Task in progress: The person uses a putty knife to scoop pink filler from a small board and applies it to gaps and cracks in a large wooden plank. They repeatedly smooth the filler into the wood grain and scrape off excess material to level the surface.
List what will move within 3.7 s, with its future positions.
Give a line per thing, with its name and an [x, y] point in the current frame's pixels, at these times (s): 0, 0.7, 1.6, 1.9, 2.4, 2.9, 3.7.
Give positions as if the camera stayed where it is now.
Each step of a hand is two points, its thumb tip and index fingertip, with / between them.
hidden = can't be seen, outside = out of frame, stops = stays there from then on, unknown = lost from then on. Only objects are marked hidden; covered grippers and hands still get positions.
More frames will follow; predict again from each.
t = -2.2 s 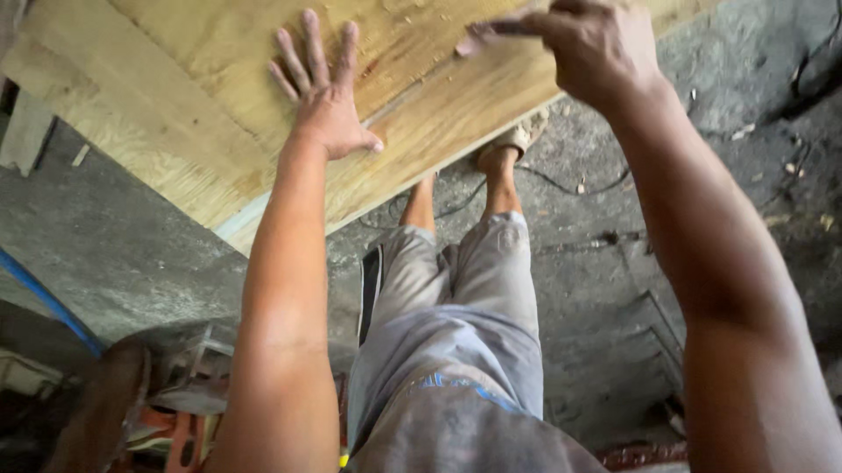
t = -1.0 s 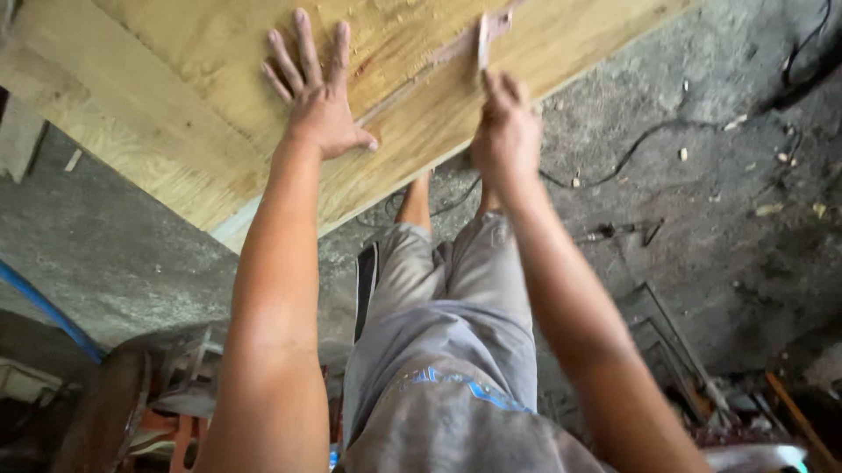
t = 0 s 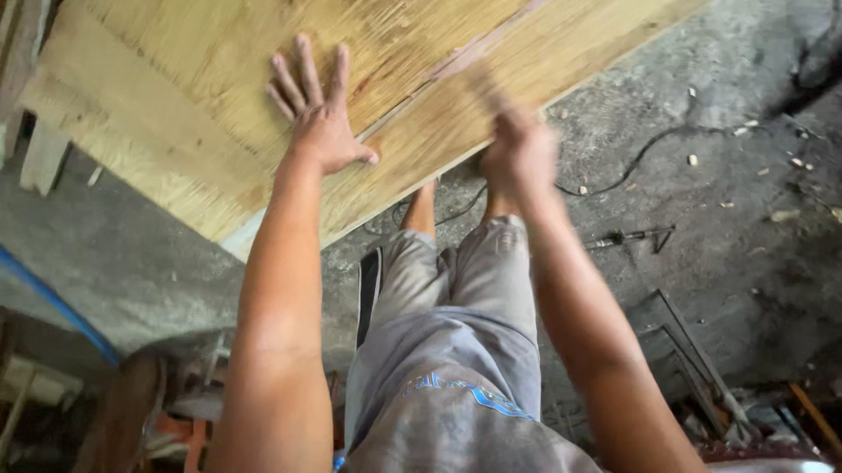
narrow metal putty knife: [495, 99] [408, 160] [467, 107] [418, 133] [447, 96] [448, 90] [501, 72]
right hand: [496, 128]/[489, 99] [449, 176]/[436, 136] [473, 141]/[467, 111] [433, 168]/[427, 138] [475, 104]/[449, 97] [481, 91]/[447, 89] [538, 92]/[511, 80]

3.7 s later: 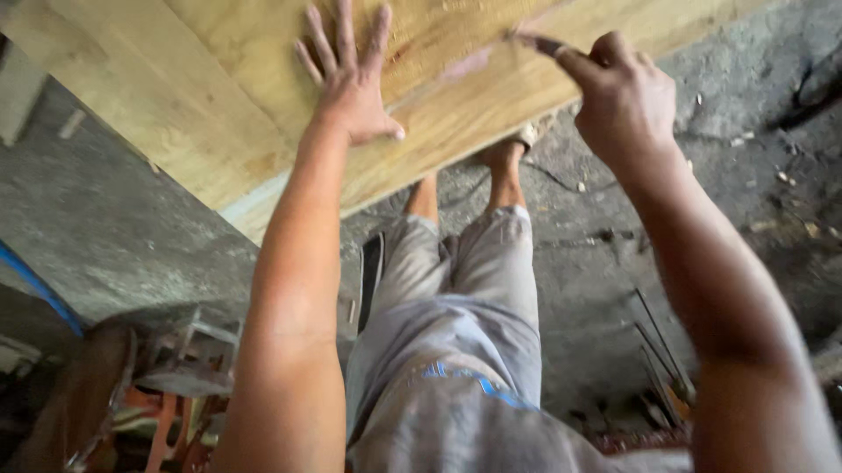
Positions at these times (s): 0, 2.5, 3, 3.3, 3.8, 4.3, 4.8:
narrow metal putty knife: [550, 47] hidden [540, 132] [401, 139] [418, 113] [441, 96] [440, 84]
left hand: [401, 135]/[383, 3] [394, 134]/[371, 12] [324, 169]/[270, 98] [291, 192]/[223, 125] [281, 180]/[219, 125] [294, 195]/[227, 128] [293, 191]/[223, 122]

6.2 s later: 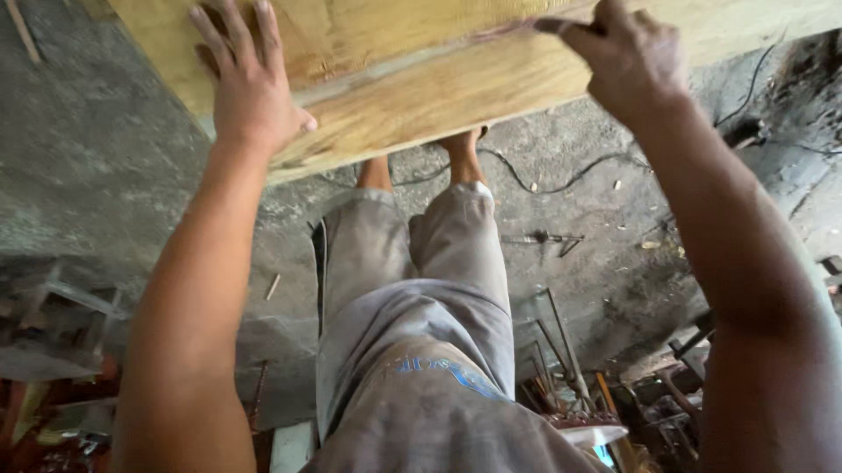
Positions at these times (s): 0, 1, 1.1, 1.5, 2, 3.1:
narrow metal putty knife: [559, 26] [435, 96] [432, 99] [420, 111] [470, 52] [555, 61]
right hand: [591, 52]/[555, 40] [454, 144]/[450, 103] [500, 123]/[494, 95] [449, 127]/[444, 108] [508, 79]/[482, 68] [554, 93]/[548, 70]

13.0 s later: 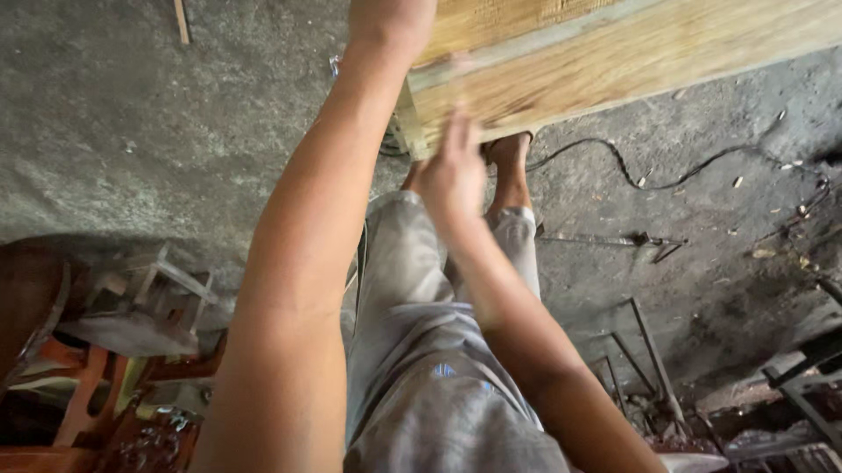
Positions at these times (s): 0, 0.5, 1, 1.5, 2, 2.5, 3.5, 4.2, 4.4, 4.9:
narrow metal putty knife: [459, 102] [553, 76] [632, 59] [660, 129] outside outside hidden outside outside outside
right hand: [446, 160]/[465, 105] [532, 134]/[550, 86] [612, 107]/[635, 61] [650, 174]/[672, 121] outside outside unknown

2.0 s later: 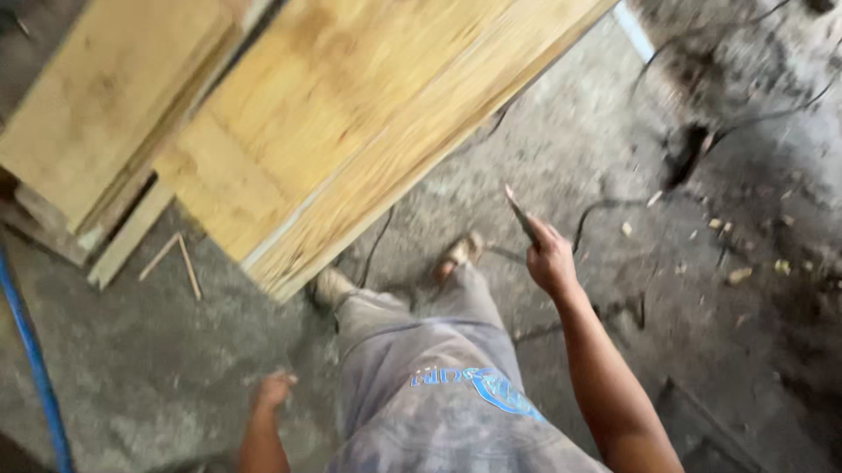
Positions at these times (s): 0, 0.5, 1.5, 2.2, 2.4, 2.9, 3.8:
narrow metal putty knife: [522, 219] [659, 136] outside outside outside outside outside
left hand: [300, 371]/[289, 365] [413, 236]/[398, 223] [622, 89]/[588, 117] [693, 76]/[657, 99] [685, 57]/[645, 79] [666, 76]/[630, 93] [586, 271]/[564, 274]
right hand: [539, 244]/[529, 215] [670, 162]/[663, 132] outside outside outside outside [649, 20]/[630, 19]

